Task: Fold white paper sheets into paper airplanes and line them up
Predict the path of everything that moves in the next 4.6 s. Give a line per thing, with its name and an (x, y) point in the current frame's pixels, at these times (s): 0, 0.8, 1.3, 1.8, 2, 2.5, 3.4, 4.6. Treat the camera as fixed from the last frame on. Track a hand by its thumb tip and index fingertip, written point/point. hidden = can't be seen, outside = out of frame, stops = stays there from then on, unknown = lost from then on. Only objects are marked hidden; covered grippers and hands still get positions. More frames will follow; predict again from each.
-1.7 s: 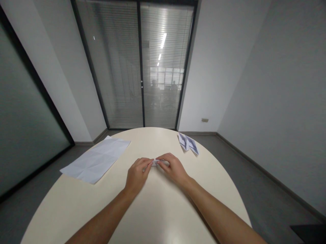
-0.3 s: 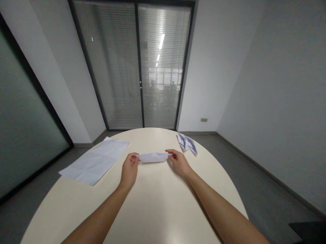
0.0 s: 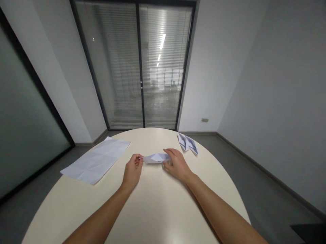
small folded white paper boat: (156, 159) (156, 165) (154, 163) (157, 159) (161, 151) (171, 142) (175, 138) (174, 135)
creased white paper sheet: (97, 161) (97, 161) (97, 161) (97, 161) (97, 161) (97, 161) (97, 161) (132, 173)
left hand: (143, 159)/(143, 158) (154, 173)/(157, 161) (154, 173)/(155, 165) (148, 169)/(147, 160) (148, 170)/(146, 160) (147, 170)/(144, 158) (148, 170)/(144, 158) (156, 175)/(156, 177)
right hand: (165, 163)/(163, 151) (161, 168)/(157, 163) (158, 178)/(157, 166) (155, 179)/(158, 166) (154, 167)/(163, 157) (159, 152)/(171, 145) (166, 150)/(170, 144) (149, 157)/(149, 151)

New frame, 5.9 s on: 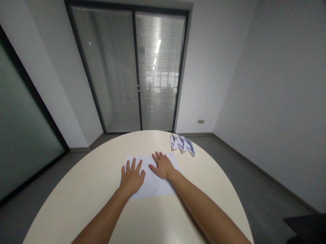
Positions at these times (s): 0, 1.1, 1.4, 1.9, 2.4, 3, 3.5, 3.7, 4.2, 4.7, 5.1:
creased white paper sheet: (150, 176) (150, 175) (149, 177) (147, 173) (150, 175) (143, 177) (149, 173) (147, 170) (147, 167) (145, 166) (145, 169)
left hand: (142, 171)/(141, 161) (143, 168)/(143, 160) (141, 167)/(138, 159) (150, 174)/(151, 165) (141, 168)/(138, 160) (144, 176)/(148, 165) (145, 171)/(146, 164) (144, 171)/(144, 164) (143, 175)/(143, 164) (141, 175)/(143, 175) (138, 183)/(136, 182)
right hand: (149, 165)/(153, 155) (151, 170)/(152, 160) (155, 167)/(157, 159) (153, 166)/(153, 158) (162, 163)/(164, 155) (153, 171)/(156, 159) (152, 179)/(150, 164) (153, 193)/(149, 172) (155, 192)/(148, 176) (154, 183)/(151, 179) (156, 178)/(157, 180)

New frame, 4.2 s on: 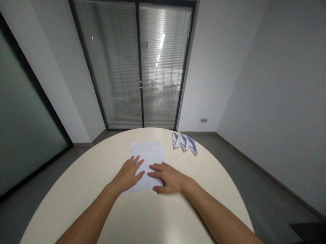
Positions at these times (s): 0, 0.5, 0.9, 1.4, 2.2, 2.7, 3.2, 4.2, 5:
creased white paper sheet: (147, 164) (145, 163) (144, 166) (145, 165) (143, 161) (143, 161) (144, 160) (144, 165) (154, 173)
left hand: (143, 172)/(143, 161) (140, 172)/(142, 172) (137, 180)/(135, 179) (135, 200)/(137, 183) (129, 172)/(126, 175) (128, 166)/(126, 168) (129, 171)/(125, 173) (128, 168)/(124, 159) (155, 184)/(153, 166)
right hand: (155, 191)/(148, 173) (154, 182)/(151, 176) (157, 176)/(158, 179) (159, 188)/(155, 175) (162, 175)/(162, 172) (161, 166)/(160, 167) (162, 163)/(167, 167) (162, 165)/(160, 163) (155, 175)/(154, 162)

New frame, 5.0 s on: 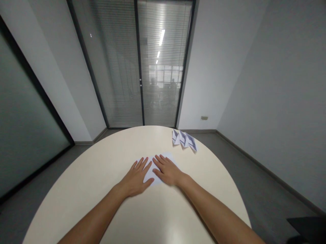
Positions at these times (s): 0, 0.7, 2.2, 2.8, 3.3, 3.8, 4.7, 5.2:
creased white paper sheet: (153, 169) (153, 168) (153, 169) (153, 169) (152, 169) (150, 166) (146, 166) (147, 164)
left hand: (153, 179)/(152, 163) (153, 179)/(152, 163) (153, 175)/(152, 164) (152, 174)/(150, 163) (145, 170)/(140, 161) (143, 167)/(139, 158) (146, 178)/(146, 176) (147, 175)/(149, 173)
right hand: (153, 171)/(153, 159) (154, 170)/(154, 158) (157, 168)/(159, 157) (155, 170)/(158, 157) (162, 165)/(161, 157) (156, 176)/(157, 160) (157, 180)/(156, 174) (160, 165)/(158, 160)

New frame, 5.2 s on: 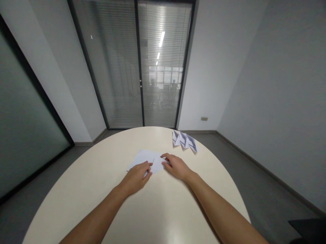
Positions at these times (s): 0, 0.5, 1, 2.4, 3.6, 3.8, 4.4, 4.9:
left hand: (151, 173)/(153, 171) (151, 172)/(155, 166) (152, 174)/(155, 166) (146, 175)/(153, 165) (150, 181)/(153, 170) (151, 186)/(154, 171) (148, 170)/(149, 173) (143, 164)/(145, 160)
right hand: (164, 163)/(162, 158) (155, 169)/(152, 158) (158, 166)/(157, 157) (159, 166)/(157, 160) (162, 166)/(159, 159) (161, 166)/(159, 160) (159, 174)/(157, 167) (160, 170)/(158, 167)

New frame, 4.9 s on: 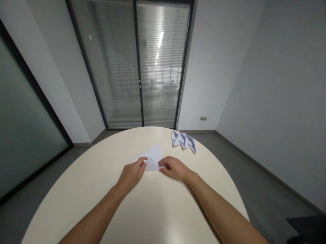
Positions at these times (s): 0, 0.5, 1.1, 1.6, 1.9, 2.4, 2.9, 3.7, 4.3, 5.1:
creased white paper sheet: (152, 161) (152, 160) (153, 159) (157, 173) (159, 177) (157, 180) (158, 171) (157, 171) (158, 171) (156, 168)
left hand: (145, 164)/(147, 160) (142, 164)/(147, 158) (152, 168)/(152, 162) (148, 176)/(156, 171) (154, 177)/(158, 173) (152, 172)/(155, 169) (156, 176)/(158, 169) (154, 179)/(157, 167) (155, 185)/(161, 170) (152, 177)/(155, 166)
right hand: (161, 170)/(159, 167) (159, 173)/(155, 167) (158, 176)/(153, 171) (161, 175)/(154, 164) (161, 177)/(156, 162) (161, 170)/(156, 164) (160, 168)/(162, 156) (157, 182)/(156, 159) (156, 175)/(155, 158) (159, 180)/(155, 162)

